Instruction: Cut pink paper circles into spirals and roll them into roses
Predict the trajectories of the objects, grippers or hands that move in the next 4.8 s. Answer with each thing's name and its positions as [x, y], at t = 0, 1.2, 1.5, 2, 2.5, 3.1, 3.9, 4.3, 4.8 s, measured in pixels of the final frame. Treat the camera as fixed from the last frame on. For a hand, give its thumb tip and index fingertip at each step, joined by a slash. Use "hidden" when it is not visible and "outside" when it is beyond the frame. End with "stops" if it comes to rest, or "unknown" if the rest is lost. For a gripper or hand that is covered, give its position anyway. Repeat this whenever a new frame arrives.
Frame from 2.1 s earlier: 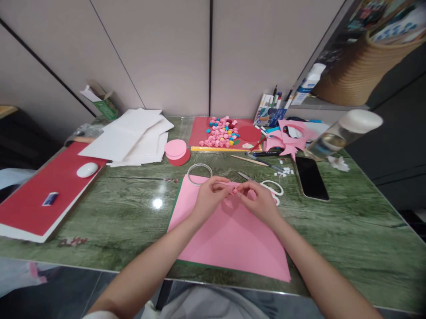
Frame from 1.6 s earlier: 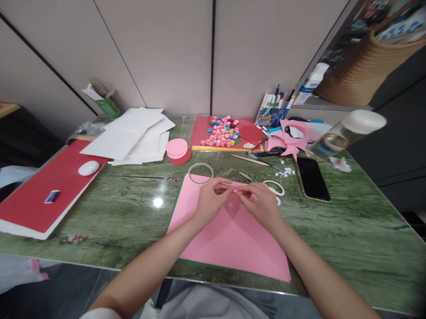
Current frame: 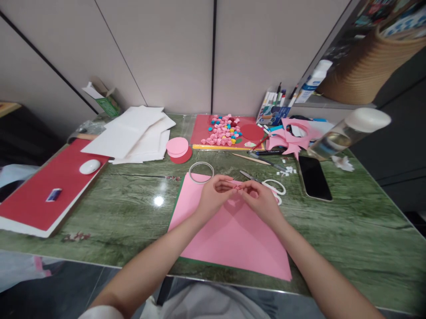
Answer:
left hand: [238, 190]/[232, 182] [235, 192]/[233, 182] [236, 189]/[231, 180] [237, 189]/[233, 187] [238, 189]/[234, 186] [236, 188]/[232, 178] [239, 189]/[239, 189] [238, 189]/[239, 187] [236, 189]/[237, 183]
right hand: [240, 191]/[238, 189] [241, 192]/[241, 191] [240, 191]/[239, 188] [241, 190]/[240, 187] [242, 190]/[239, 188] [247, 188]/[246, 183] [245, 191]/[243, 192] [245, 191]/[242, 188] [247, 193]/[239, 187]

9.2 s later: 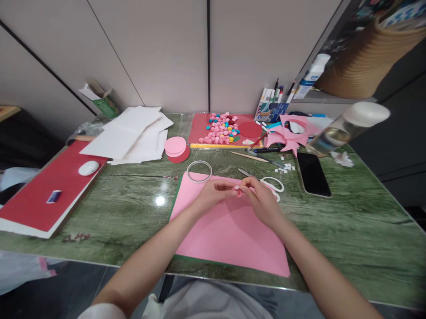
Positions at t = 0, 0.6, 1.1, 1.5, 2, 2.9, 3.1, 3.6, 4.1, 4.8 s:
left hand: [240, 194]/[241, 190] [242, 196]/[242, 193] [242, 198]/[243, 193] [235, 190]/[234, 182] [235, 190]/[230, 181] [236, 192]/[230, 182] [238, 193]/[232, 183] [240, 197]/[244, 189] [240, 194]/[241, 188] [237, 193]/[234, 182]
right hand: [242, 186]/[241, 190] [243, 186]/[241, 190] [275, 167]/[274, 166] [288, 169]/[286, 164] [243, 199]/[246, 199] [238, 192]/[239, 190] [240, 193]/[240, 189] [248, 188]/[246, 196] [247, 191]/[245, 195] [239, 194]/[242, 190]

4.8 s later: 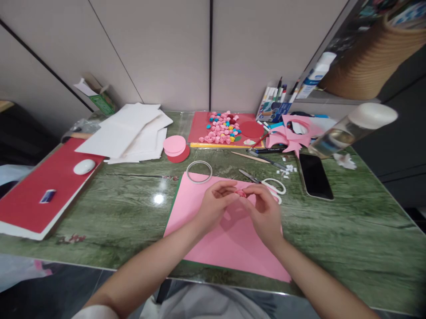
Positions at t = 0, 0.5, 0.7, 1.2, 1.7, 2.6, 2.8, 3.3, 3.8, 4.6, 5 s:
left hand: [239, 196]/[235, 184] [239, 197]/[235, 186] [239, 197]/[235, 186] [240, 196]/[235, 187] [241, 199]/[236, 188] [239, 196]/[236, 186] [240, 195]/[237, 187] [236, 192]/[238, 189] [237, 193]/[238, 190] [234, 188]/[238, 188] [233, 190]/[238, 189]

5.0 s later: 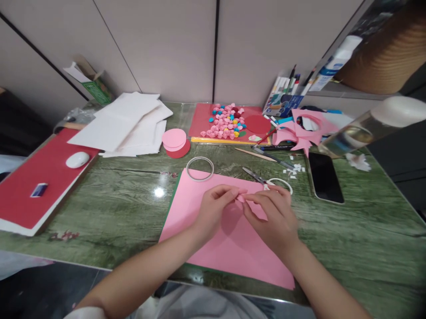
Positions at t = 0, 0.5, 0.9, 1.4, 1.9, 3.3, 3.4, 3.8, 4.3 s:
right hand: [247, 202]/[245, 200] [248, 200]/[247, 198] [249, 198]/[247, 196] [248, 197]/[246, 195] [246, 198]/[244, 196] [249, 191]/[243, 194] [246, 193]/[242, 194] [245, 195]/[242, 194] [251, 189]/[247, 184]

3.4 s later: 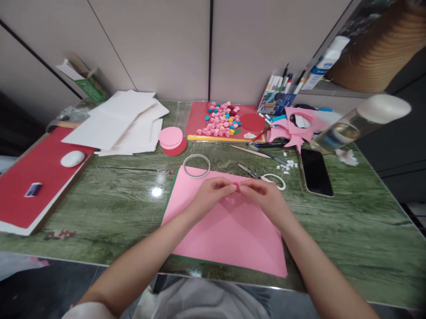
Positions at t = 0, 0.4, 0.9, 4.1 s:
small pink paper rose: [238, 186] [237, 187] [239, 186] [229, 186]
right hand: [241, 187]/[237, 188] [240, 189]/[237, 189] [246, 183]/[242, 179] unknown

